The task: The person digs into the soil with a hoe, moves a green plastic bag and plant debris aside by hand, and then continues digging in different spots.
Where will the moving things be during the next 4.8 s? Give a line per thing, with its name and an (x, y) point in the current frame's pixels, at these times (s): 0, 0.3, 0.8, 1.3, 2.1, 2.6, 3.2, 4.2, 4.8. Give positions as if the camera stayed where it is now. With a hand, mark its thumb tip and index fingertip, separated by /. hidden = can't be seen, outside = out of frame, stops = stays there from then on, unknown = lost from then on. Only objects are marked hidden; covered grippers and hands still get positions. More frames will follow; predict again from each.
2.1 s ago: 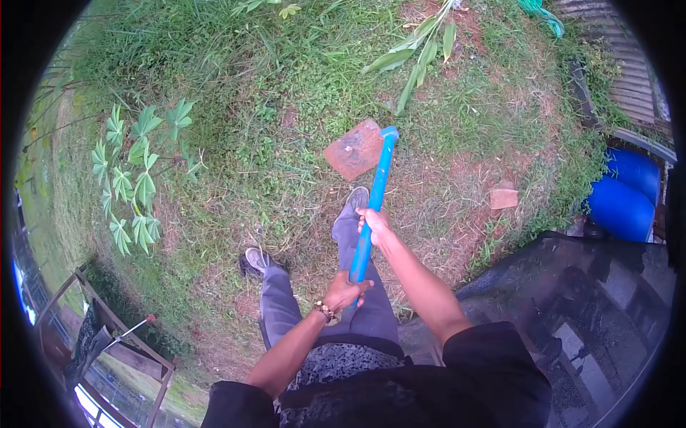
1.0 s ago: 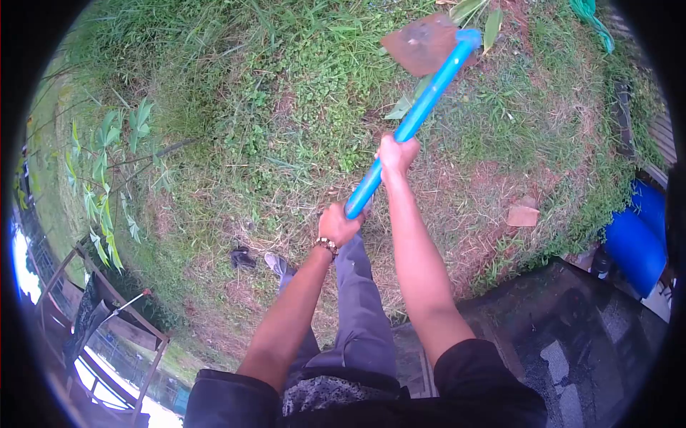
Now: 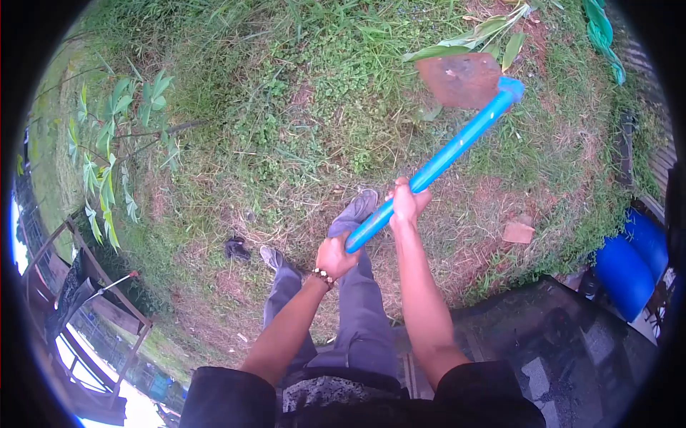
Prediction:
hoe with blue handle: (459, 143) (335, 199) (410, 152) (283, 241) (374, 177) (355, 180) (359, 183) (291, 239) (268, 252)
left hand: (359, 247)/(352, 240) (318, 299)/(307, 300) (318, 261)/(311, 257) (281, 341)/(275, 343) (305, 262)/(302, 257) (282, 272)/(281, 269) (282, 259)/(282, 254) (259, 319)/(256, 317) (242, 332)/(242, 329)
right hand: (399, 178)/(404, 182) (317, 234)/(319, 235) (339, 201)/(343, 207) (267, 288)/(271, 289) (324, 205)/(324, 214) (300, 214)/(302, 219) (318, 200)/(319, 206) (266, 267)/(269, 269) (242, 288)/(246, 291)

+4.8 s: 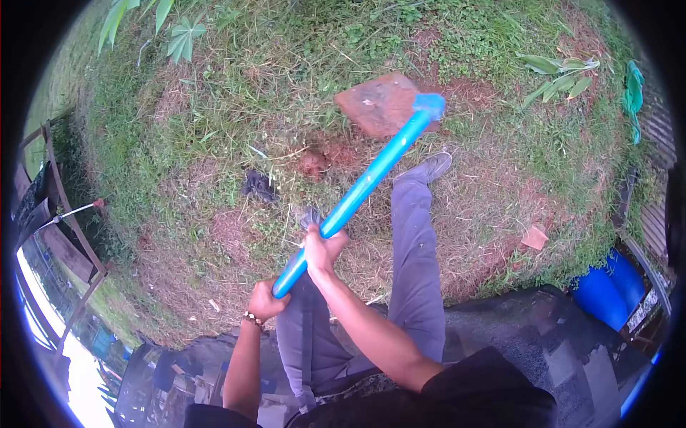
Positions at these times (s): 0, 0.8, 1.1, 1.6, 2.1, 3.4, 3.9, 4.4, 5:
hoe with blue handle: (374, 174) (447, 155) (343, 187) (318, 197) (341, 198) (490, 176) (454, 195) (492, 188) (483, 190)
left hand: (286, 295)/(283, 290) (335, 251)/(334, 243) (301, 286)/(295, 282) (267, 296)/(260, 292) (309, 330)/(303, 329) (443, 278)/(434, 274) (416, 295)/(407, 295) (413, 253)/(410, 248) (396, 239)/(394, 233)
right hand: (311, 223)/(318, 228) (385, 172)/(388, 176) (316, 212)/(316, 214) (284, 225)/(285, 227) (310, 261)/(318, 266) (462, 207)/(467, 209) (429, 221)/(432, 221) (460, 194)/(464, 196) (452, 188)/(456, 193)

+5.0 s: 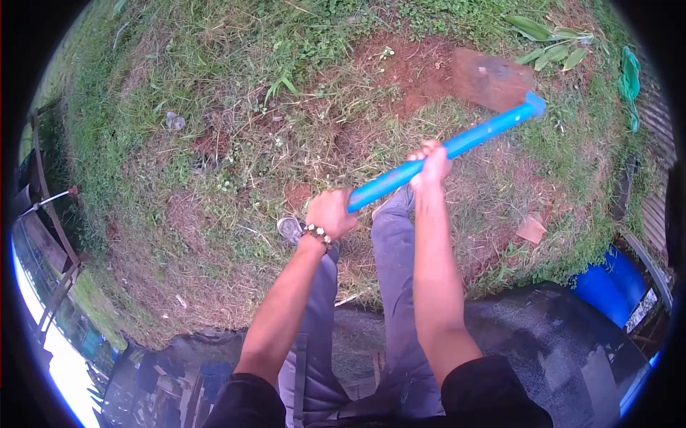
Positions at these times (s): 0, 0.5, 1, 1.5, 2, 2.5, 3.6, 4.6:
hoe with blue handle: (467, 140) (510, 159) (466, 161) (379, 184) (311, 205) (447, 158) (250, 260) (274, 189)
left hand: (351, 209)/(348, 202) (365, 213)/(366, 206) (340, 264)/(333, 257) (289, 315)/(283, 310) (246, 318)/(240, 313) (309, 227)/(306, 219) (232, 360)/(228, 357) (243, 276)/(238, 270)
right hand: (425, 141)/(431, 148) (451, 154)/(457, 164) (410, 176)/(421, 182) (321, 223)/(328, 226) (263, 245)/(268, 248) (410, 149)/(417, 163) (232, 287)/(238, 288) (269, 190)/(271, 194)

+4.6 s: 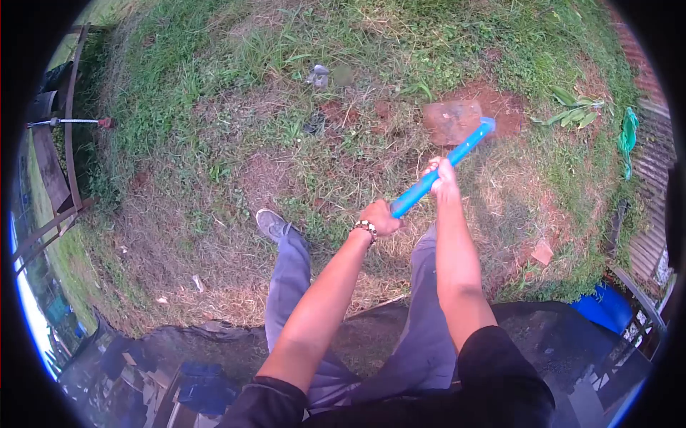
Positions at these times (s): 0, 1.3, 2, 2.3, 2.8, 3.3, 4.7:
hoe with blue handle: (458, 154) (499, 176) (349, 266) (406, 278) (469, 207) (375, 269) (426, 182)
left hand: (402, 224)/(388, 221) (451, 235)/(441, 230) (332, 378)/(325, 382) (350, 400)/(343, 401) (420, 272)/(412, 273) (328, 358)/(317, 353) (221, 357)/(242, 348)
right hand: (431, 159)/(436, 161) (475, 189)/(465, 198) (314, 315)/(316, 320) (368, 303)/(369, 312) (461, 202)/(447, 214) (354, 271)/(351, 287) (414, 141)/(423, 154)

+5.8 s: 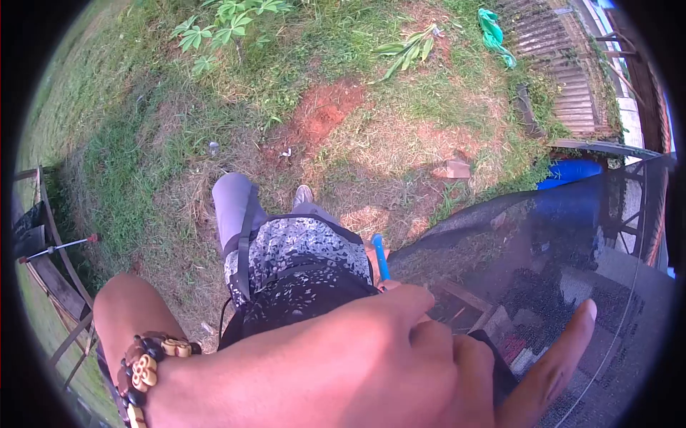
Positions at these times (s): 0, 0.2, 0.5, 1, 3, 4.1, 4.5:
hoe with blue handle: (379, 251) (380, 264) (386, 227) (447, 114) (493, 155) (551, 54) (525, 29)
left hand: (457, 410)/(560, 365) (415, 229)/(464, 178) (262, 193)/(258, 177) (192, 176)/(203, 186) (419, 71)/(416, 71) (514, 75)/(507, 76) (542, 51)/(539, 54)
right hand: (381, 278)/(379, 282) (380, 279)/(377, 282) (378, 250)/(374, 253) (416, 129)/(420, 133) (481, 157)/(481, 156) (549, 60)/(550, 59) (521, 33)/(521, 33)

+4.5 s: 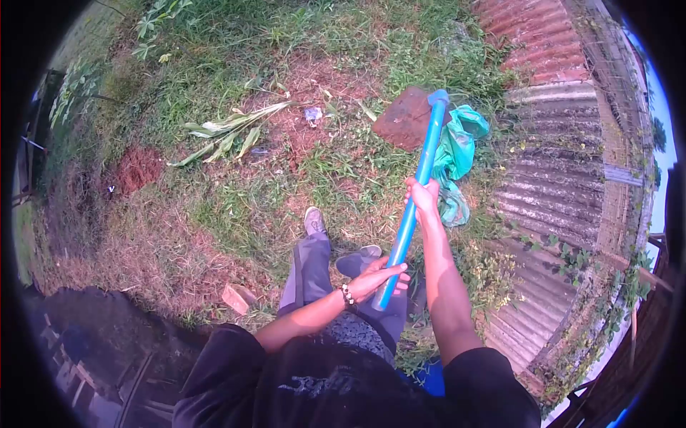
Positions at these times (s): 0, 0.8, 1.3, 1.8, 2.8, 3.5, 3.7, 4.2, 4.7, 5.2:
hoe with blue handle: (423, 174) (378, 166) (365, 183) (356, 182) (396, 213) (352, 213) (344, 145) (373, 175) (375, 191) (377, 215)
left hand: (403, 267)/(403, 264) (388, 234)/(383, 242) (384, 249)/(380, 257) (371, 249)/(365, 255) (383, 280)/(378, 279) (342, 287)/(338, 287) (323, 225)/(318, 225) (332, 239)/(327, 238) (337, 260)/(331, 259) (343, 282)/(338, 282)
right hand: (408, 181)/(409, 182) (371, 188)/(375, 188) (363, 204)/(365, 204) (354, 203)/(357, 205) (375, 236)/(378, 234) (327, 239)/(330, 238) (316, 180)/(318, 182) (326, 203)/(330, 200) (328, 222)/(331, 218) (336, 239)/(340, 234)

